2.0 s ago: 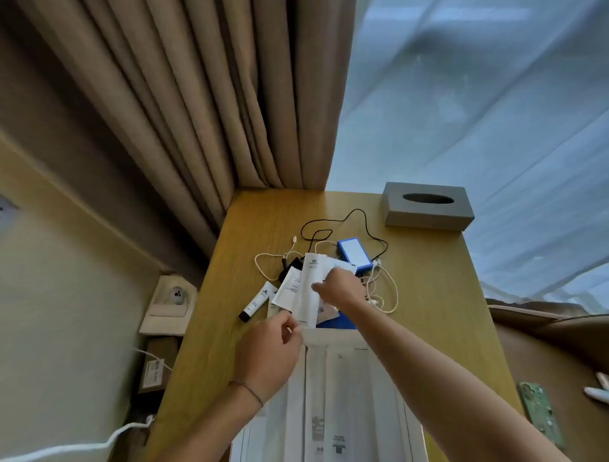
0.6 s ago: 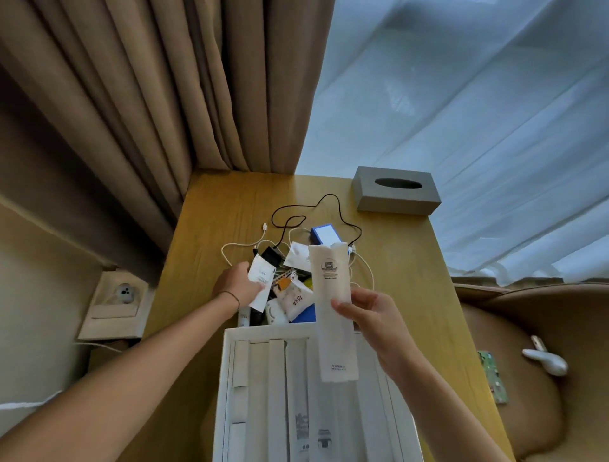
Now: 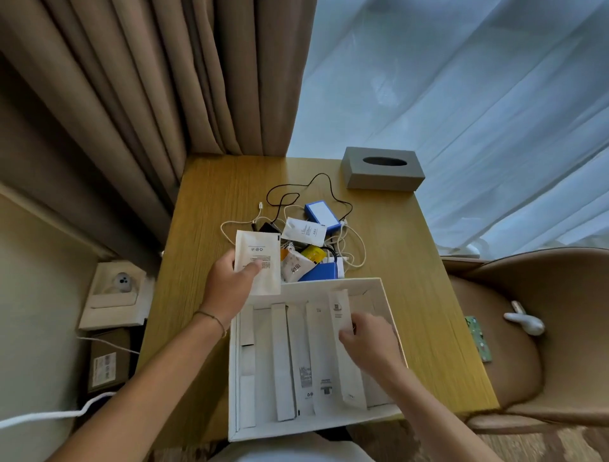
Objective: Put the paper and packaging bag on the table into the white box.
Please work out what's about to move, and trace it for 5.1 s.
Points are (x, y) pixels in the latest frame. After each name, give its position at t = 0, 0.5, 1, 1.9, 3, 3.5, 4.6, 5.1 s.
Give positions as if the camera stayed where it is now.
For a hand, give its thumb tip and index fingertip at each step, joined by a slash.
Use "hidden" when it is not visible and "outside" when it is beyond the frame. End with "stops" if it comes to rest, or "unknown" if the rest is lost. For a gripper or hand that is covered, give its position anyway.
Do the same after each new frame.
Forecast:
long white paper packet: (345, 348) (342, 369) stops
white sachet with printed text: (259, 262) (270, 308) (295, 325) (317, 380) stops
white sachet with logo: (304, 231) (304, 231) (304, 231) (302, 229) (310, 222) (328, 255) (308, 328) (305, 333)
beige packet with teacup picture: (295, 264) (295, 264) (295, 264) (295, 264) (295, 264) (291, 273) (282, 230) (304, 304)
left hand: (259, 258)/(258, 252) (271, 304)/(271, 291) (292, 326)/(285, 291) (313, 357)/(321, 338) (271, 251)/(280, 250) (276, 263)/(286, 260) (295, 233)/(288, 227) (308, 305)/(305, 301)
right hand: (348, 331)/(348, 341) (338, 331)/(338, 336) (342, 323)/(341, 336) (329, 231)/(325, 241) (315, 217)/(316, 213) (328, 257)/(328, 239) (313, 322)/(311, 320) (328, 307)/(340, 319)

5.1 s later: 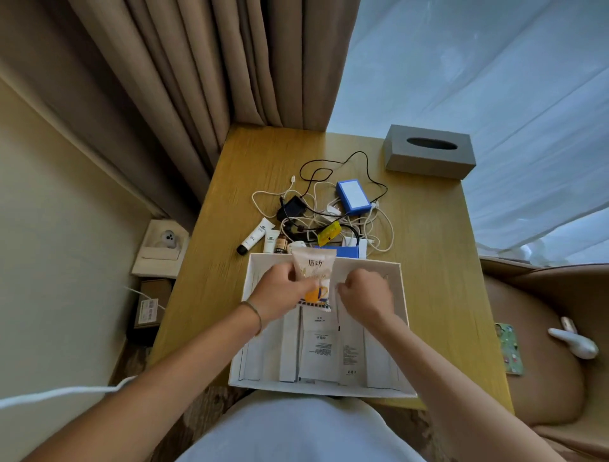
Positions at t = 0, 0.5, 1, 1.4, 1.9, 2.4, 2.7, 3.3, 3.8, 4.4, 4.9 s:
beige packet with teacup picture: (314, 276) (342, 304) stops
yellow tea bag packet: (329, 232) (329, 232) (329, 232) (329, 234) (316, 231) (333, 216) (340, 245) (348, 292) (353, 342) (344, 369) (352, 361)
small white plastic bottle: (297, 247) (297, 247) (297, 247) (297, 247) (297, 247) (297, 247) (297, 247) (301, 251) (286, 216) (297, 294) (269, 360)
left hand: (319, 278)/(316, 274) (347, 302)/(342, 306) (357, 303)/(340, 298) (336, 291)/(336, 291) (303, 250)/(308, 250) (294, 235)/(305, 232) (294, 243)/(314, 241) (294, 247)/(298, 245) (294, 226)/(286, 210) (304, 310)/(305, 286) (292, 342)/(274, 345)
right hand: (342, 285)/(352, 299) (378, 279)/(371, 285) (381, 255)/(375, 261) (347, 231)/(333, 221) (331, 222)/(323, 222) (336, 208)/(337, 215) (343, 230)/(343, 245) (359, 273)/(351, 295) (357, 324)/(366, 344) (328, 333)/(350, 352) (331, 314)/(337, 320)

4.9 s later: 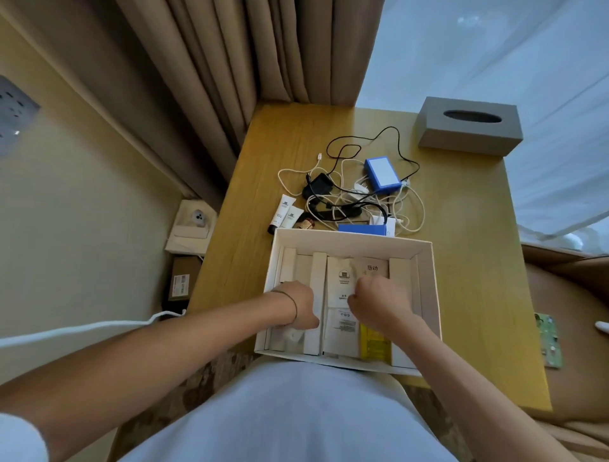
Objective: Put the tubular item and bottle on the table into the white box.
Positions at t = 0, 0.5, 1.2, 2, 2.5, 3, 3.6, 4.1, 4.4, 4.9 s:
white tube with black cap: (281, 213) (281, 213) (281, 213) (269, 218) (300, 173) (307, 223) (303, 273) (302, 277) (290, 285) hidden
white tube with black cap: (291, 218) (291, 218) (291, 218) (291, 218) (283, 207) (282, 203) (255, 220) (263, 222) (286, 234) (303, 279)
left hand: (316, 317)/(298, 318) (311, 327)/(292, 325) (302, 210)/(302, 215) (241, 223)/(247, 225) (276, 211)/(274, 203) (281, 215)/(276, 206) (263, 225)/(252, 218) (257, 229)/(259, 220) (288, 248)/(286, 231) (268, 242)/(275, 241)
right hand: (356, 292)/(362, 298) (352, 269)/(355, 282) (316, 193)/(309, 203) (287, 214)/(278, 211) (296, 181)/(297, 180) (291, 229)/(306, 239) (298, 289)/(303, 296) (297, 283)/(307, 294) (292, 238)/(285, 256) (300, 279)/(308, 290)

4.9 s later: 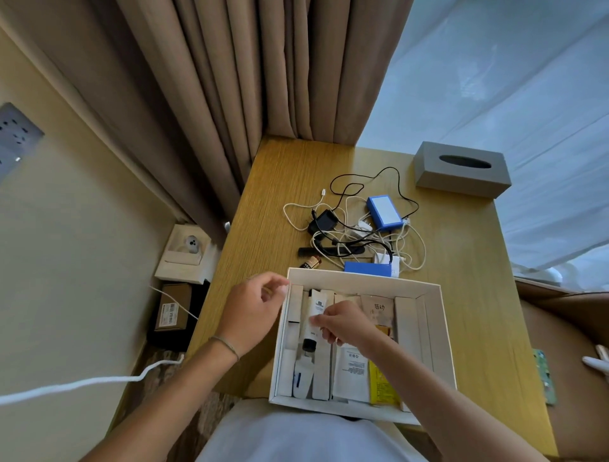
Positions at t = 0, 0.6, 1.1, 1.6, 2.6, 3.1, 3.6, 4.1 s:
small brown bottle with black cap: (310, 263) (310, 263) (310, 263) (307, 266) (351, 241) (370, 291) (355, 352) (358, 364)
small brown bottle with black cap: (402, 281) (402, 281) (402, 281) (402, 281) (397, 284) (417, 265) (408, 332) (392, 390)
left hand: (284, 285)/(290, 283) (281, 268)/(290, 264) (302, 239)/(307, 237) (323, 268)/(312, 258) (358, 236)/(351, 231) (377, 292)/(371, 274) (366, 347)/(362, 328) (369, 359)/(363, 344)
right hand: (310, 319)/(318, 331) (304, 307)/(309, 311) (354, 235)/(354, 248) (381, 229)/(378, 235) (408, 288)/(405, 285) (427, 262)/(421, 254) (410, 312)/(400, 307) (393, 357)/(386, 355)

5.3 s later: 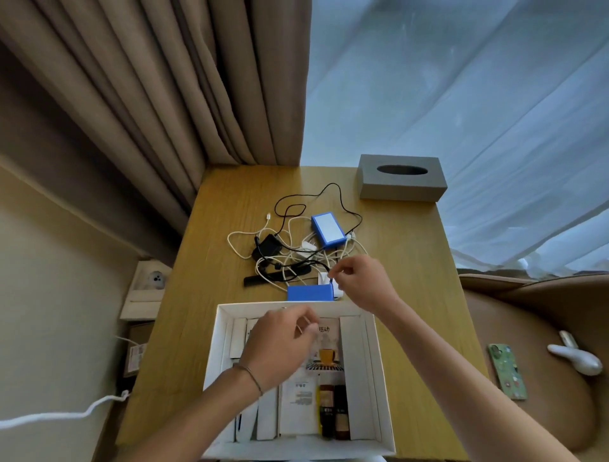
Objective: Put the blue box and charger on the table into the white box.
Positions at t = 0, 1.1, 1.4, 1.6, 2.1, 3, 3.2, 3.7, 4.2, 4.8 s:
blue box with black cable: (310, 292) (304, 272) (290, 283) (280, 290) (269, 364) (300, 404) (299, 404) (299, 403) stops
left hand: (315, 322)/(319, 325) (322, 310)/(306, 240) (301, 291)/(299, 262) (290, 293)/(293, 262) (280, 345)/(277, 329) (302, 381)/(299, 362) (298, 380)/(301, 363) (286, 361)/(287, 357) (281, 368)/(285, 368) (285, 314)/(294, 312)
right hand: (338, 271)/(327, 276) (300, 224)/(296, 234) (302, 223)/(298, 241) (295, 236)/(293, 227) (323, 298)/(328, 314) (324, 371)/(312, 366) (319, 376)/(310, 361) (301, 359)/(308, 354) (301, 381)/(311, 383) (321, 298)/(316, 301)

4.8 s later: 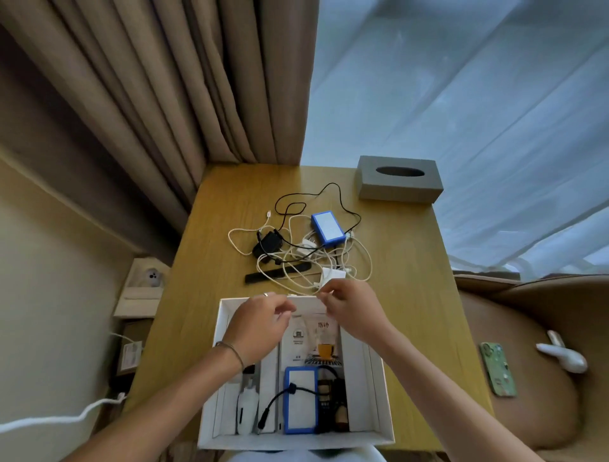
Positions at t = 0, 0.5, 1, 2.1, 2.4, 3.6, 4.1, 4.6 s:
blue box with black cable: (327, 228) (327, 228) (332, 233) (315, 208) (299, 197) (294, 327) (302, 326) (302, 327)
left hand: (288, 309)/(296, 307) (315, 239)/(324, 235) (317, 235)/(340, 223) (313, 228)/(316, 188) (316, 261)/(315, 253) (265, 372)/(284, 370) (268, 350)/(277, 348) (272, 359)/(282, 354)
right hand: (322, 293)/(317, 297) (357, 239)/(351, 235) (357, 245)/(352, 241) (323, 211)/(317, 214) (324, 202)/(312, 208) (312, 327)/(310, 335) (321, 326)/(322, 327) (323, 327)/(321, 315)

